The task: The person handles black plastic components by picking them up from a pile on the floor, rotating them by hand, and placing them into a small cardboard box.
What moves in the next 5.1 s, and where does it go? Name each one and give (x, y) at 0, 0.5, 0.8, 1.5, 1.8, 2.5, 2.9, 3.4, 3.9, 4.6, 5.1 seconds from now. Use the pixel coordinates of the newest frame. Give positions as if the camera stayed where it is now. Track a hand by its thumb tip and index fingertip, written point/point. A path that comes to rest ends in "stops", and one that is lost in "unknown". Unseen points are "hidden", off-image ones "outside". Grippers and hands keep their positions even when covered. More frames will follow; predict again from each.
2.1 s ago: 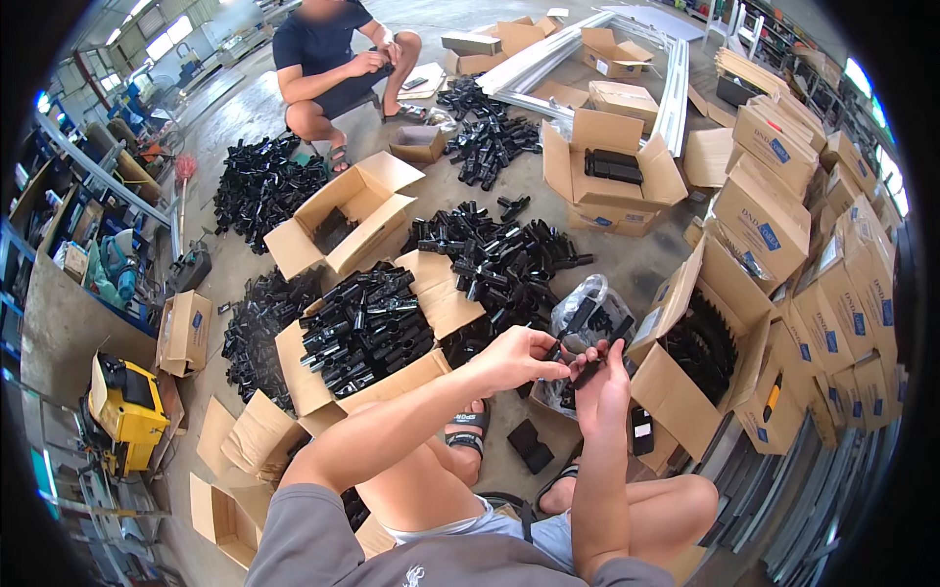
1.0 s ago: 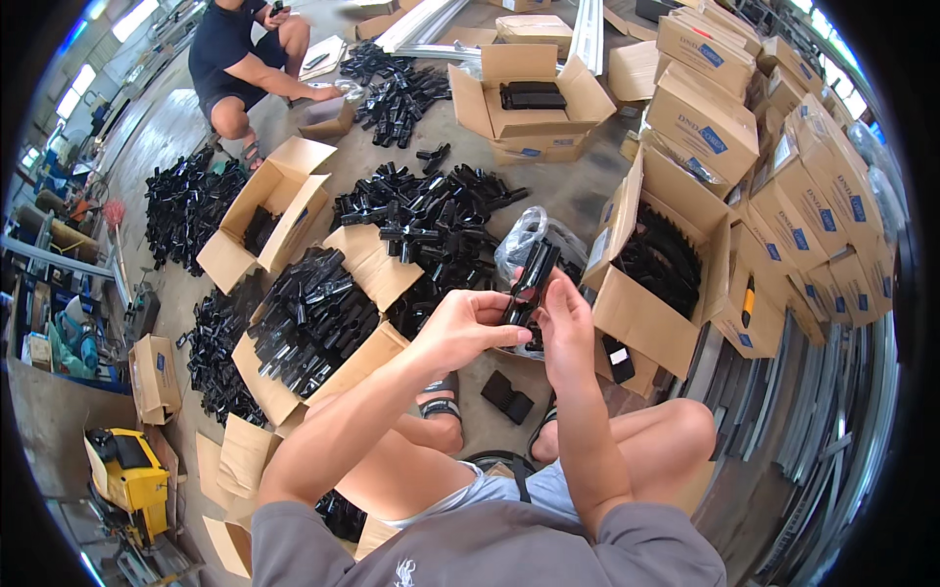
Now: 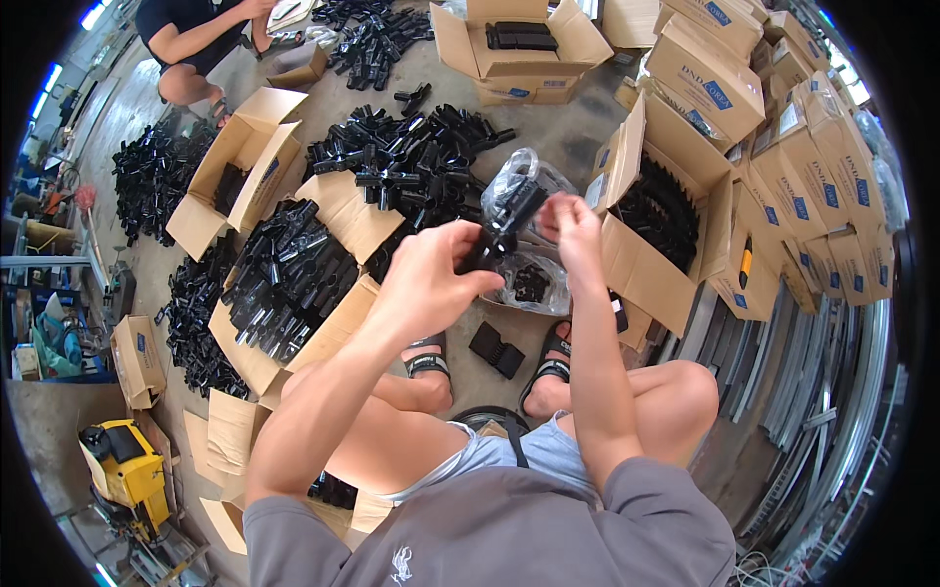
black pipe joint clamp: (502, 230) (481, 200) (486, 218) (479, 219) (457, 216) (457, 228) (450, 233) (440, 194) (454, 176) (448, 166) (440, 158)
left hand: (493, 284)/(488, 244) (454, 245)/(447, 202) (457, 253)/(458, 210) (452, 258)/(450, 214) (438, 249)/(435, 205) (433, 263)/(434, 225) (431, 267)/(431, 226) (436, 250)/(430, 174) (452, 236)/(438, 161) (453, 221)/(433, 152) (443, 217)/(420, 153)
right hand: (557, 205)/(543, 211) (542, 199)/(544, 200) (527, 195)/(533, 192) (525, 199)/(527, 200) (540, 184)/(544, 184) (472, 208)/(479, 201) (474, 222)/(476, 214) (531, 259)/(533, 258) (529, 294)/(531, 289) (531, 308)/(533, 301) (524, 232)/(523, 216)

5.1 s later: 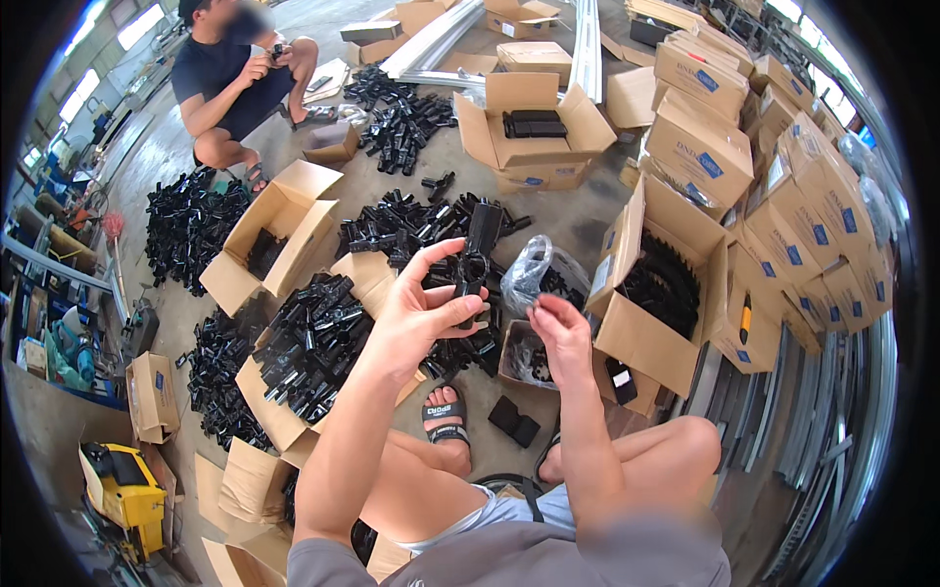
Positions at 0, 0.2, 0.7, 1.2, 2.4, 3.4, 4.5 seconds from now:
black pipe joint clamp: (477, 252) (485, 260) (494, 269) (502, 274) (504, 291) (489, 299) (465, 299)
small black nut: (535, 304) (526, 278) (531, 281) (521, 273) hidden hidden hidden
left hand: (480, 301)/(460, 247) (488, 305)/(469, 250) (495, 316)/(477, 260) (505, 322)/(487, 263) (503, 342)/(495, 277) (472, 338)/(484, 282) (457, 333)/(449, 266)
right hand: (541, 313)/(540, 299) (537, 285)/(531, 262) (541, 286)/(530, 272) (521, 276)/(526, 263) (536, 275)/(521, 292) (546, 273)/(554, 283) (467, 301)/(466, 288)

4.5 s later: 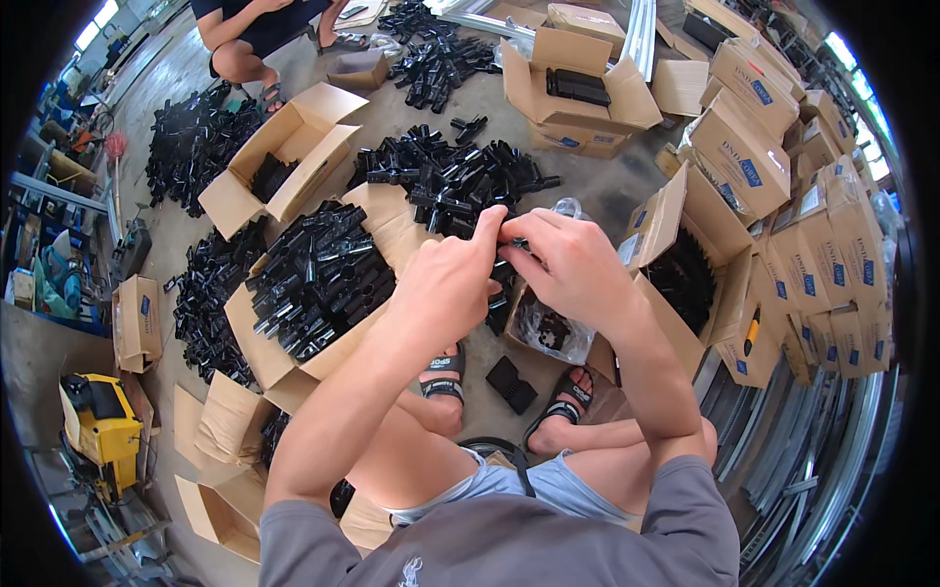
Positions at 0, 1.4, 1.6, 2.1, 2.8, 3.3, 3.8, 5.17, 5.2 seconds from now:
black pipe joint clamp: (507, 252) (520, 196) (516, 188) (519, 187) (516, 187) (530, 193) stops
small black nut: hidden hidden hidden (548, 242) (534, 229) (539, 234) stops
left hand: (487, 288)/(493, 212) (504, 252)/(481, 234) (507, 246)/(488, 232) (521, 250)/(496, 231) (519, 245)/(491, 227) (525, 259)/(500, 233) stops
right hand: (512, 254)/(513, 240) (557, 306)/(550, 296) (562, 274)/(547, 265) (551, 254)/(555, 225) (538, 242)/(541, 222) (545, 232)/(547, 242) (541, 251)/(551, 232) stops

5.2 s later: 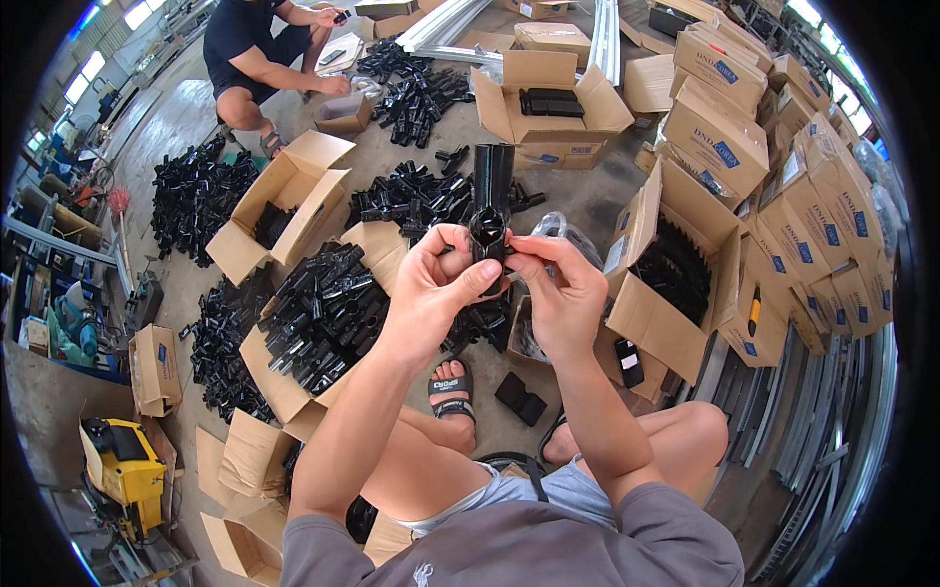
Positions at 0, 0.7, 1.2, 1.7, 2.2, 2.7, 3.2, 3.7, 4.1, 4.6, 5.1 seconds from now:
black pipe joint clamp: (489, 208) (495, 208) (501, 211) (512, 221) (378, 241) hidden hidden hidden hidden hidden hidden
black pipe joint clamp: (521, 398) (521, 398) (521, 398) (521, 398) (521, 398) (521, 398) (524, 393) (500, 359) (576, 293) (576, 275) (575, 249)
left hand: (493, 262)/(472, 247) (499, 262)/(474, 245) (505, 268)/(481, 248) (512, 277)/(487, 259) (376, 304)/(345, 261) (325, 511)/(308, 504) (290, 422)/(271, 407) (469, 379)/(455, 339) (513, 316)/(505, 288) (514, 318)/(508, 289) (525, 293)/(530, 268)
right hand: (513, 255)/(515, 241) (516, 255)/(524, 247) (513, 256)/(521, 257) (516, 254)/(525, 257) (582, 254)/(561, 284) (532, 390)/(538, 384) (526, 393)/(531, 386) (487, 369)/(489, 374) (516, 301)/(511, 301) (530, 295)/(519, 290) (578, 286)/(560, 297)

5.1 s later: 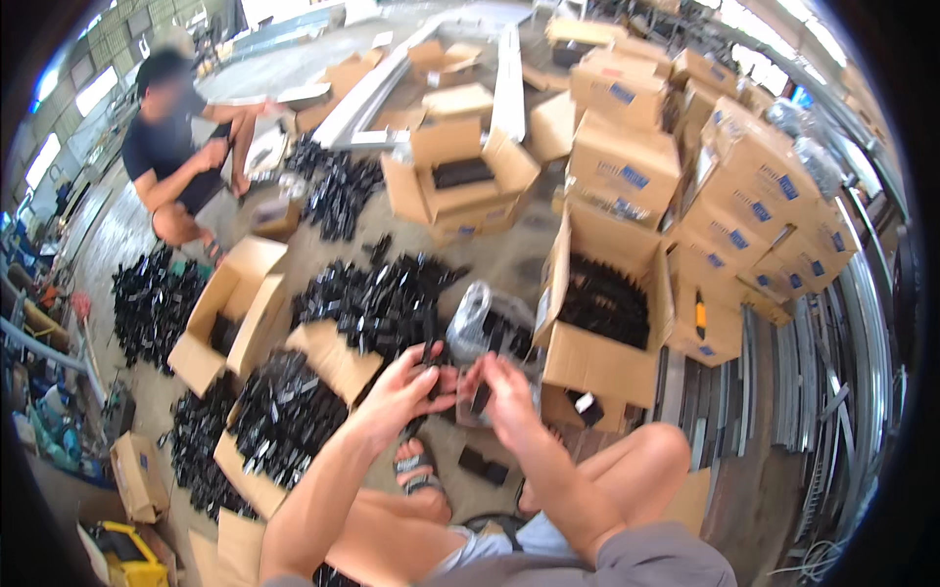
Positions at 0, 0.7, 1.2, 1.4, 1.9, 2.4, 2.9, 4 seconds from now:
black pipe joint clamp: (432, 345) (448, 366) (448, 368) (450, 372) (438, 375) (391, 329) (393, 313) (346, 391)
left hand: (437, 375)/(440, 351) (474, 413)/(467, 377) (479, 416)/(473, 378) (481, 422)/(474, 384) (463, 433)/(457, 412) (405, 400)/(396, 380) (400, 394)/(394, 375) (386, 401)/(382, 382)
right hand: (490, 356)/(476, 369) (480, 361)/(458, 359) (485, 357)/(469, 346) (491, 354)/(481, 339) (470, 364)/(457, 361) (508, 325)/(509, 325) (495, 325)/(498, 324) (414, 370)/(413, 364)

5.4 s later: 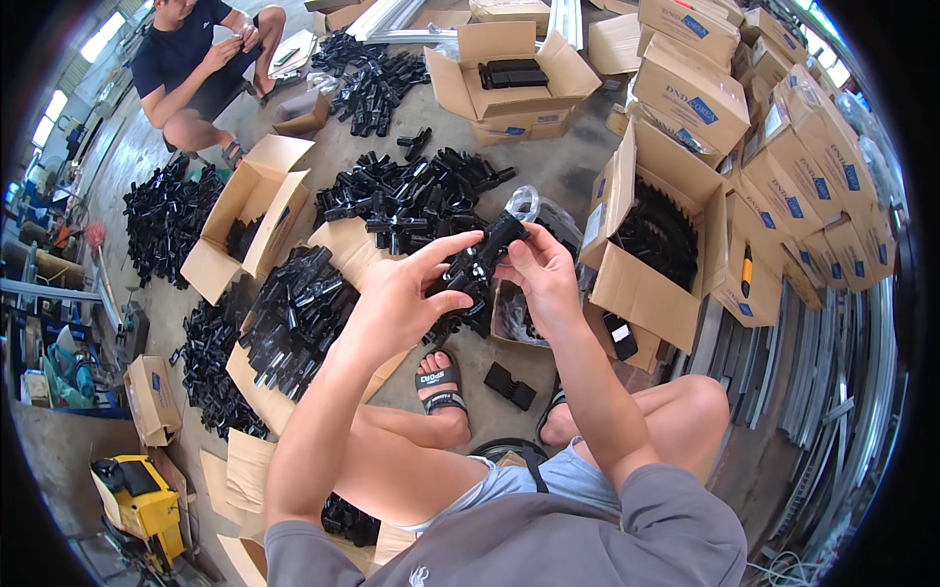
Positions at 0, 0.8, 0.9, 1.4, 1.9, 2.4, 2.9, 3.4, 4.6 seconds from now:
black pipe joint clamp: (482, 258) (459, 235) (442, 226) (442, 227) (446, 225) (463, 233) (469, 238) (475, 244) (488, 246)
small black nut: hidden hidden hidden hidden (528, 282) (510, 220) (484, 254) hidden (509, 235)
left hand: (465, 304)/(473, 235) (455, 281)/(445, 218) (444, 265)/(428, 209) (443, 260)/(426, 208) (448, 259)/(430, 206) (462, 282)/(442, 212) (477, 284)/(446, 220) (481, 293)/(451, 227) (495, 302)/(470, 223)
right hand: (515, 240)/(508, 228) (536, 227)/(517, 237) (534, 265)/(530, 278) (528, 322)/(525, 317) (533, 281)/(537, 283) (515, 222)/(509, 211) (505, 267)/(492, 253) (526, 277)/(515, 270) (515, 233)/(514, 226)

